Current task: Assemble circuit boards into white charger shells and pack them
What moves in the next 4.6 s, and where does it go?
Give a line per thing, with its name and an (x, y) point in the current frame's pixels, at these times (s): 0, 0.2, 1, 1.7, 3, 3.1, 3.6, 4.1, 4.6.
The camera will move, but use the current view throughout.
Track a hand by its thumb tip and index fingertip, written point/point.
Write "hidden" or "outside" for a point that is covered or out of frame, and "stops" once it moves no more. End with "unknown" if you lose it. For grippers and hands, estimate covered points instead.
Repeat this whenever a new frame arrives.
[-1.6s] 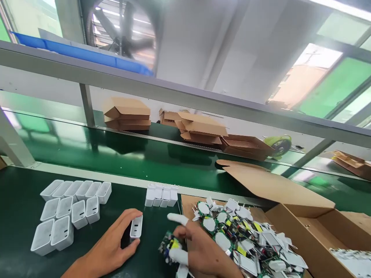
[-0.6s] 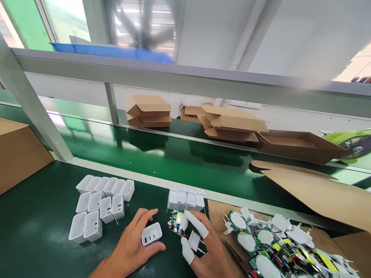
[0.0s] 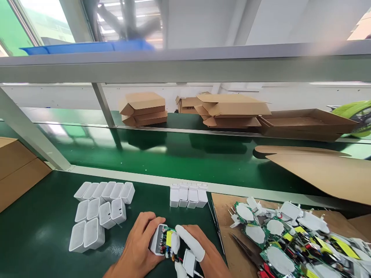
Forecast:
white charger shell: (159, 239) (159, 241) (159, 242) (159, 242) (169, 234) (172, 233) (167, 235) stops
circuit board with plug cap: (171, 242) (170, 244) (170, 243) (169, 244) (172, 233) (175, 233) (170, 228) stops
left hand: (164, 240)/(164, 220) (161, 237)/(163, 221) (163, 238)/(165, 222) (167, 241)/(166, 222) (168, 216)/(159, 227) (173, 217)/(163, 227) (150, 221)/(154, 207) (154, 224)/(162, 215) (168, 246)/(160, 212)
right hand: (188, 258)/(176, 227) (185, 260)/(173, 225) (183, 263)/(172, 223) (182, 263)/(167, 227) (190, 258)/(172, 233) (191, 258)/(174, 240) (187, 256)/(167, 238) (184, 248)/(165, 233) (178, 247)/(166, 233)

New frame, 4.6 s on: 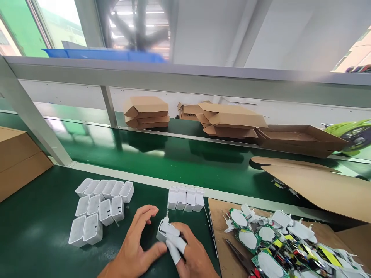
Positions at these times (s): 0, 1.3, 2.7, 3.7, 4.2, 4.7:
white charger shell: (164, 234) (172, 240) (164, 202) stops
white charger shell: (127, 192) (127, 192) (129, 193) (157, 237) (160, 242) (163, 247)
circuit board with plug cap: (281, 184) (281, 184) (281, 184) (281, 184) (221, 178) (237, 224)
left hand: (165, 245)/(158, 212) (174, 252)/(169, 243) (133, 193)/(127, 200) (157, 250)/(160, 230) unknown
right hand: (173, 248)/(163, 234) (176, 253)/(178, 220) (204, 226)/(210, 206) (189, 250)/(185, 243) (224, 182)/(227, 179) (269, 256)/(240, 241)

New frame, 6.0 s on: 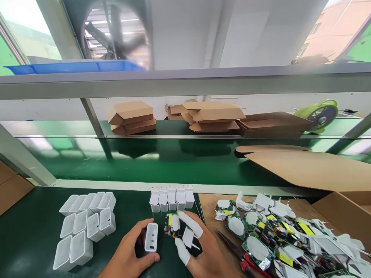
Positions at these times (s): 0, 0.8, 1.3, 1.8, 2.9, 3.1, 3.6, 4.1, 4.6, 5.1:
white charger shell: (151, 237) (152, 240) (151, 240) (161, 240) (157, 236) (158, 237) (154, 249) (155, 238) (161, 239) (137, 204)
circuit board with plug cap: (173, 226) (161, 238) (159, 237) (155, 241) (160, 230) (160, 231) (159, 231) (158, 231) (157, 230) (136, 197)
left hand: (153, 256)/(153, 220) (151, 244)/(157, 219) (153, 246)/(157, 218) (151, 254)/(157, 219) (136, 232)/(143, 219) (138, 233)/(144, 218) (160, 261)/(148, 225) (159, 251)/(148, 218) (157, 252)/(166, 232) (139, 213)/(138, 213)
right hand: (184, 241)/(179, 216) (178, 255)/(167, 229) (176, 252)/(167, 226) (175, 252)/(162, 230) (177, 249)/(157, 236) (177, 253)/(159, 241) (164, 243)/(154, 240) (165, 239)/(159, 231) (162, 259)/(161, 225) (164, 267)/(162, 225)

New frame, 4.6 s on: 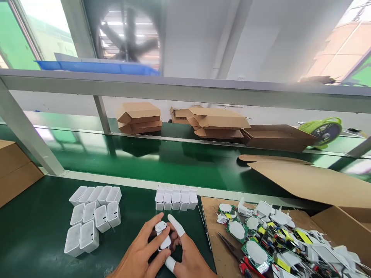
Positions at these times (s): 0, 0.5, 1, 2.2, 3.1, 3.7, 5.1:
white charger shell: (164, 236) (143, 201) (152, 198) stops
circuit board with plug cap: (161, 227) (142, 194) hidden hidden hidden hidden hidden
white charger shell: (114, 214) (114, 214) hidden (150, 234) (153, 231) (150, 230) (155, 236)
circuit board with plug cap: hidden hidden hidden (179, 239) (176, 248) (173, 220) (166, 236)
left hand: (161, 247)/(171, 229) (144, 209)/(143, 209) (130, 208)/(128, 202) (149, 247)/(153, 236) (153, 249)/(155, 215) (155, 254)/(153, 213) (156, 244)/(162, 217)
right hand: (165, 254)/(164, 223) (167, 263)/(165, 223) (166, 250)/(161, 241) (173, 252)/(170, 232) (191, 257)/(174, 234) (184, 231)/(180, 210) (178, 250)/(166, 220)

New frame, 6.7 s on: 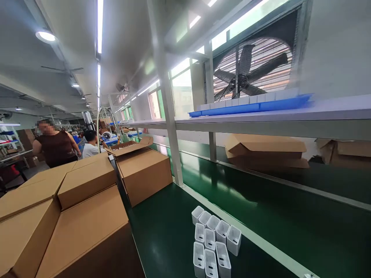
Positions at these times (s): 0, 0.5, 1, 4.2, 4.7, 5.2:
white charger shell: (223, 259) (223, 259) (223, 259) hidden outside outside

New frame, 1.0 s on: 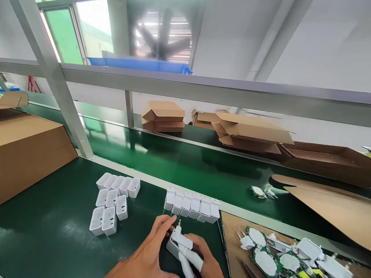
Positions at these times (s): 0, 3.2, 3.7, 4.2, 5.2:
white charger shell: (176, 246) hidden (161, 195) stops
white charger shell: (122, 207) hidden (161, 233) (164, 239) (161, 245)
circuit board with plug cap: hidden hidden hidden (182, 258) (176, 249)
left hand: outside/(177, 221) (121, 198)/(128, 190) (165, 256)/(169, 216) (160, 261)/(168, 219) (166, 265)/(168, 229)

